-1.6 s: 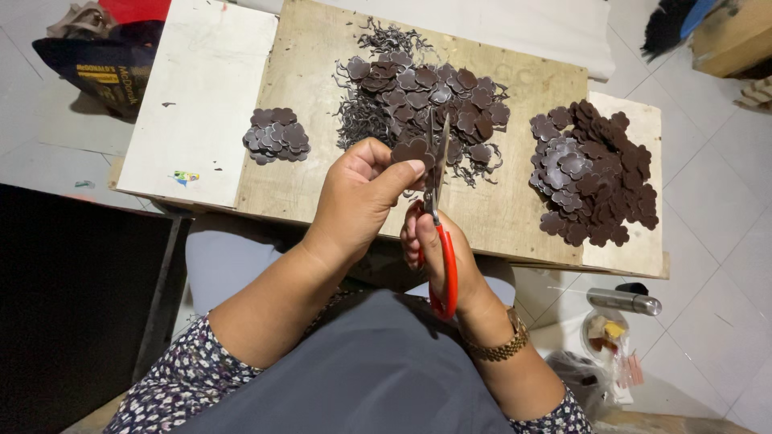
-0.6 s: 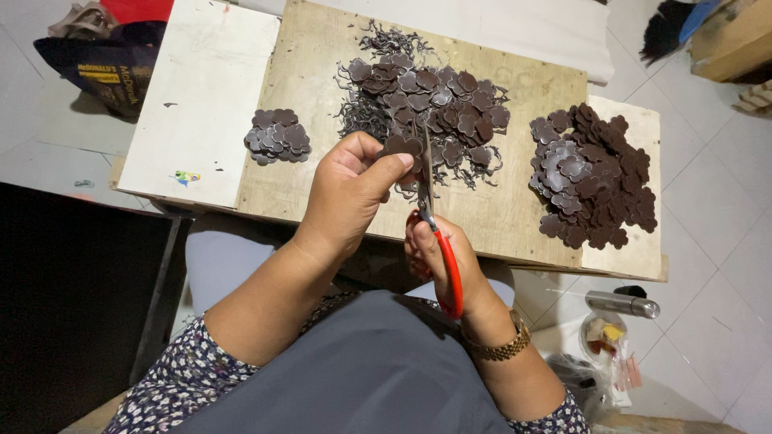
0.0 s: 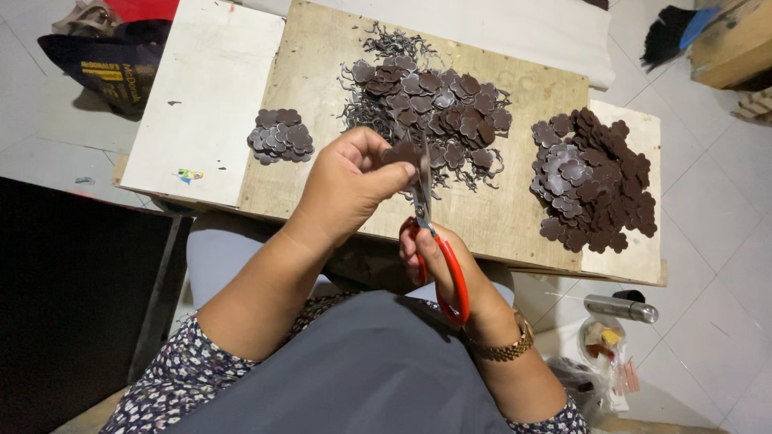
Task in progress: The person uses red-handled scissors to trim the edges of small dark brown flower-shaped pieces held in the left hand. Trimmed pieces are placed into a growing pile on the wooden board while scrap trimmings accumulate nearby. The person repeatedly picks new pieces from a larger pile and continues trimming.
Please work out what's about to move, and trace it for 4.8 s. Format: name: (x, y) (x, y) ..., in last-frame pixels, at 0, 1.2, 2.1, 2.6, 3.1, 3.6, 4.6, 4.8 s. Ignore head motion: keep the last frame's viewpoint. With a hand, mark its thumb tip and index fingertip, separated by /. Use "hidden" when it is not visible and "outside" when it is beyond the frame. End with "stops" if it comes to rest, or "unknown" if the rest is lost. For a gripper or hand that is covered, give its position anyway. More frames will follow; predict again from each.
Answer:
red-handled scissors: (428, 225) (427, 228) (426, 227) (429, 230) (435, 230) (437, 235) (450, 233) (450, 232)
dark brown flower-shaped piece: (403, 158) (402, 162) (404, 167) (412, 179) (416, 179) (418, 180) (436, 192) (436, 191)
left hand: (409, 165)/(396, 160) (404, 170)/(393, 166) (407, 176)/(398, 171) (416, 187)/(411, 181) (417, 183)/(410, 182) (414, 185)/(407, 187) (435, 194)/(425, 195) (434, 188)/(428, 195)
right hand: (421, 232)/(411, 256) (422, 234)/(416, 261) (421, 235)/(411, 255) (424, 239)/(404, 249) (424, 242)/(401, 231) (429, 249)/(404, 244) (446, 243)/(428, 257) (445, 241)/(430, 257)

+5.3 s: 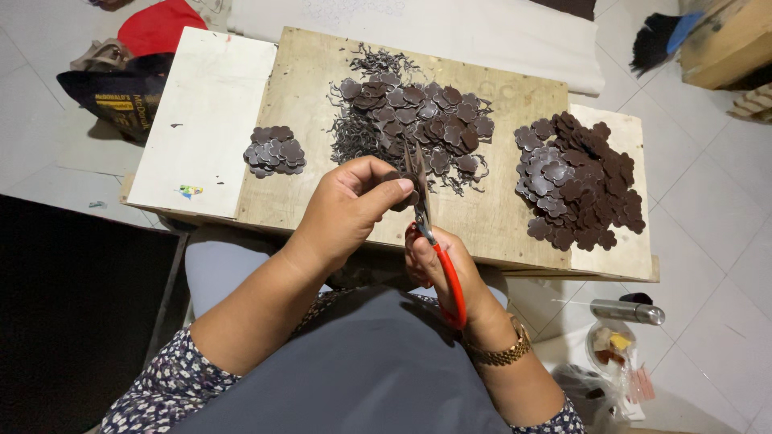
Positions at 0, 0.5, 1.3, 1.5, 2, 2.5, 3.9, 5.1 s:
dark brown flower-shaped piece: (402, 189) (395, 187) (395, 189) (392, 188) (384, 181) (381, 176) (388, 183) (385, 181)
left hand: (405, 184)/(404, 187) (400, 183)/(395, 187) (401, 185)/(397, 189) (399, 185)/(397, 189) (393, 183)/(390, 186) (390, 181)/(391, 185) (395, 194)/(403, 198) (390, 192)/(391, 199)

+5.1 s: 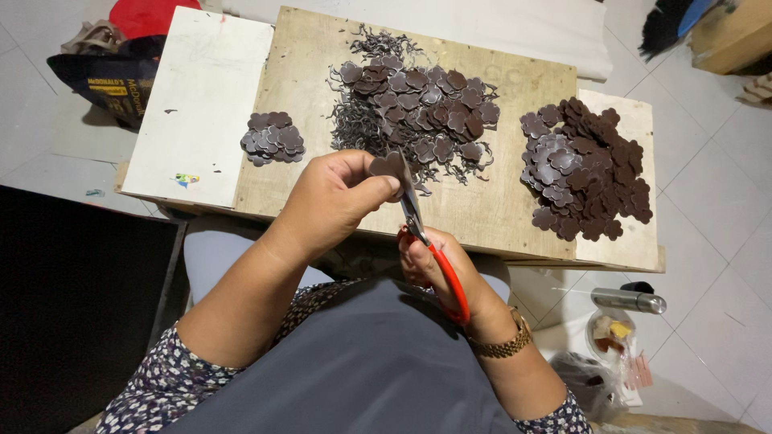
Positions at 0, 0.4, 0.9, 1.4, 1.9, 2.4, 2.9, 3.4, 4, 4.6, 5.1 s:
dark brown flower-shaped piece: (387, 170) (391, 177) (397, 177) (402, 179) (412, 190) (410, 185) (403, 179) (393, 179) (389, 182) (385, 184) (382, 183)
left hand: (393, 182)/(394, 189) (395, 188)/(401, 195) (399, 182)/(398, 185) (401, 182)/(402, 184) (410, 191)/(408, 196) (410, 186)/(408, 192) (406, 185)/(402, 186) (394, 172)/(395, 179) (392, 176)/(392, 184) (391, 178)/(389, 188) (389, 179)/(388, 189)
right hand: (415, 246)/(403, 258) (412, 250)/(401, 263) (413, 241)/(402, 257) (418, 242)/(401, 256) (423, 242)/(400, 259) (421, 235)/(404, 258) (419, 234)/(412, 255) (415, 236)/(408, 261) (412, 240)/(406, 264) (414, 240)/(406, 268) (417, 240)/(411, 272)

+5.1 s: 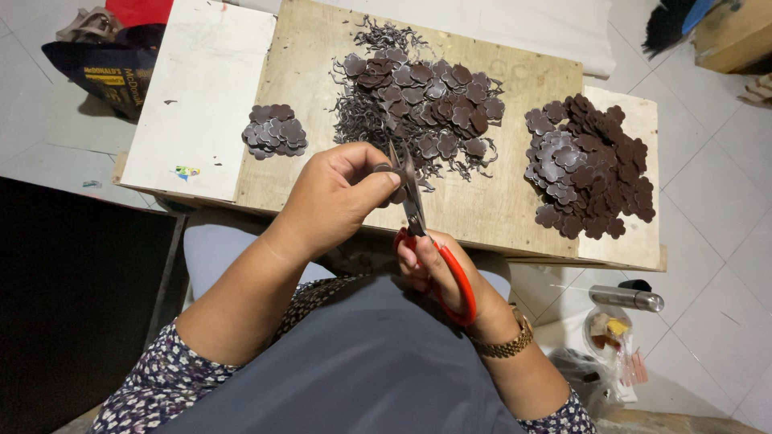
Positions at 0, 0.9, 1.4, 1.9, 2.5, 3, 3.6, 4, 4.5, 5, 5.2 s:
left hand: (394, 175)/(393, 185) (388, 172)/(395, 159) (395, 180)/(388, 168) (397, 177)/(391, 165) (392, 174)/(376, 154) (389, 177)/(370, 154) (389, 178)/(366, 159) (389, 177)/(364, 158) (393, 181)/(367, 161) (400, 188)/(385, 171) (399, 187)/(383, 170)
right hand: (422, 237)/(415, 269) (413, 237)/(402, 256) (409, 240)/(395, 258) (412, 239)/(402, 259) (413, 239)/(408, 262) (412, 244)/(401, 261) (411, 244)/(404, 260) (408, 244)/(403, 259) (412, 245)/(402, 259) (413, 250)/(396, 257) (414, 244)/(402, 259)

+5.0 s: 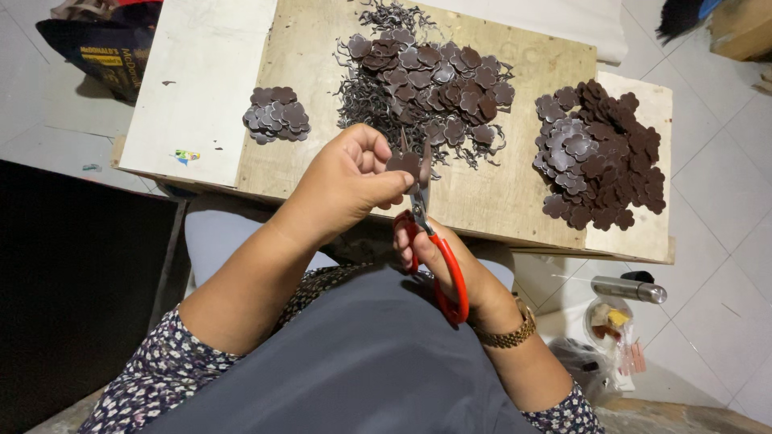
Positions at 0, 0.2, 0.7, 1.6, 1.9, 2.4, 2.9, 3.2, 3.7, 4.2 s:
left hand: (406, 175)/(391, 158) (405, 175)/(388, 157) (409, 176)/(398, 165) (405, 174)/(397, 165) (409, 179)/(402, 170) (410, 179)/(406, 173) (410, 180)/(404, 172) (411, 177)/(409, 169) (404, 177)/(402, 173) (416, 177)/(411, 177)
right hand: (418, 240)/(400, 246) (419, 233)/(406, 249) (428, 243)/(395, 240) (426, 246)/(398, 244) (419, 240)/(398, 231) (426, 242)/(396, 217) (431, 244)/(398, 218) (430, 244)/(398, 220) (412, 240)/(404, 240) (430, 244)/(396, 244)

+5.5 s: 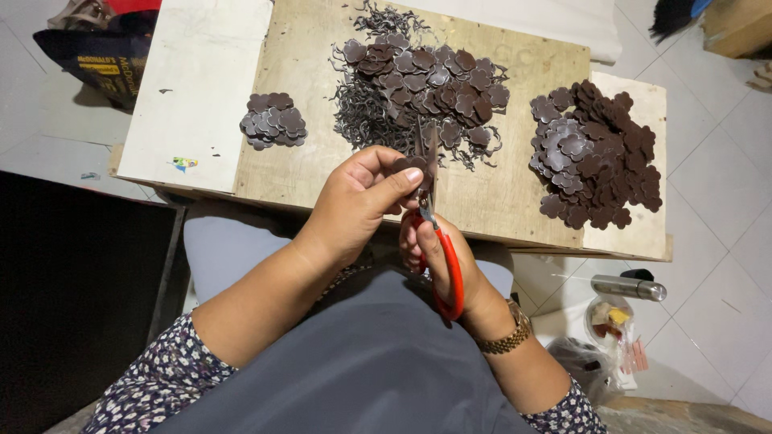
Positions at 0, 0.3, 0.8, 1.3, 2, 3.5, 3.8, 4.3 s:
dark brown flower-shaped piece: (413, 174) (407, 169) (400, 168) (389, 165) (379, 157) (381, 158) (382, 153) (381, 152)
left hand: (412, 174)/(410, 172) (407, 172)/(406, 168) (401, 165)/(402, 168) (393, 163)/(392, 165) (390, 158)/(387, 160) (392, 170)/(381, 157) (388, 166)/(381, 153) (386, 164)/(380, 156)
right hand: (425, 222)/(410, 244) (423, 224)/(414, 247) (421, 223)/(414, 249) (415, 228)/(411, 250) stops

